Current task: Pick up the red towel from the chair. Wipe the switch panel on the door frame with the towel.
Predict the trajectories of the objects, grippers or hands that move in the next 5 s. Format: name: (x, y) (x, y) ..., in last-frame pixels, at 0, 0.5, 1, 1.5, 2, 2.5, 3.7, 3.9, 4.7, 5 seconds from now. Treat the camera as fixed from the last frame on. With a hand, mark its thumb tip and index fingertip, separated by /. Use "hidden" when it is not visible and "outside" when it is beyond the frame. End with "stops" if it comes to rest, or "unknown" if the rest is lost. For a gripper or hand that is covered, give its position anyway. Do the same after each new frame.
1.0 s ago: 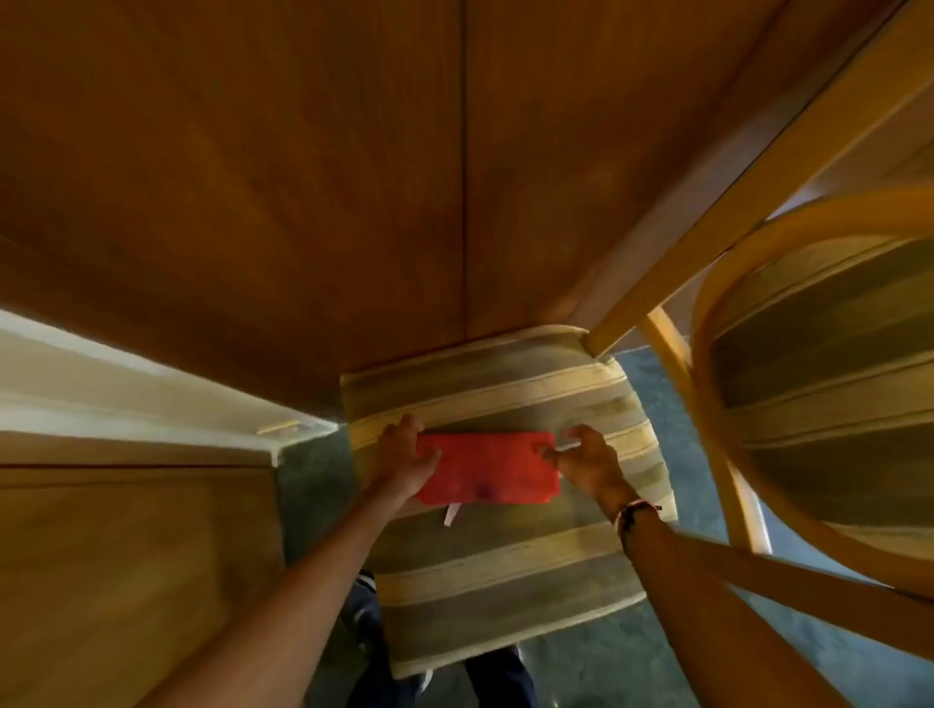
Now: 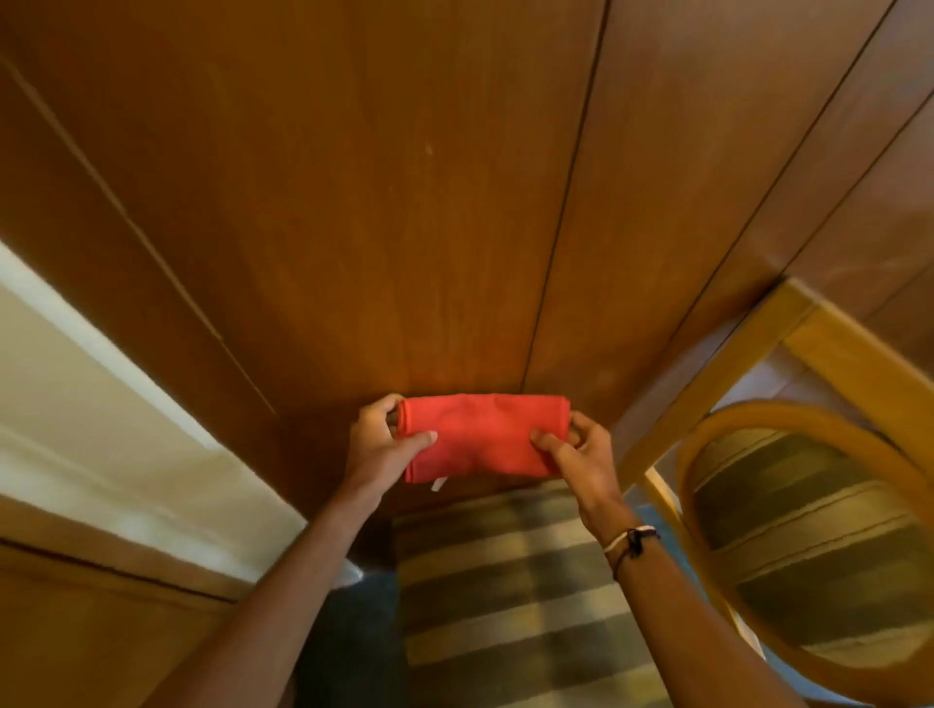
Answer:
folded red towel: (483, 435) (208, 100) hidden hidden hidden hidden hidden hidden hidden hidden
left hand: (437, 437)/(420, 417) (7, 56)/outside unknown
right hand: (533, 436)/(542, 414) (415, 95)/(382, 63) unknown

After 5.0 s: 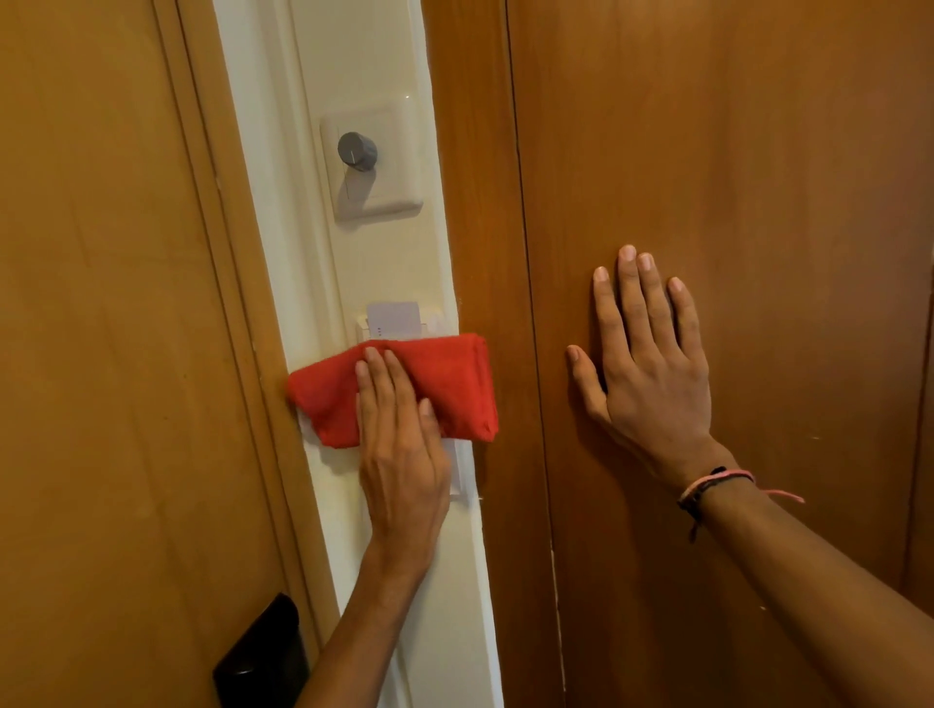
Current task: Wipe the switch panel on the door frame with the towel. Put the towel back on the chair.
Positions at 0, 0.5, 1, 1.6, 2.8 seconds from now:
folded red towel: (400, 390) (396, 390) (420, 405) (423, 416) outside
left hand: (422, 399)/(386, 361) (407, 404)/(373, 366) (424, 418)/(395, 377) (371, 400)/(342, 383) outside
right hand: (579, 341)/(614, 266) (579, 342)/(613, 267) (569, 346)/(597, 270) (483, 398)/(499, 383) outside

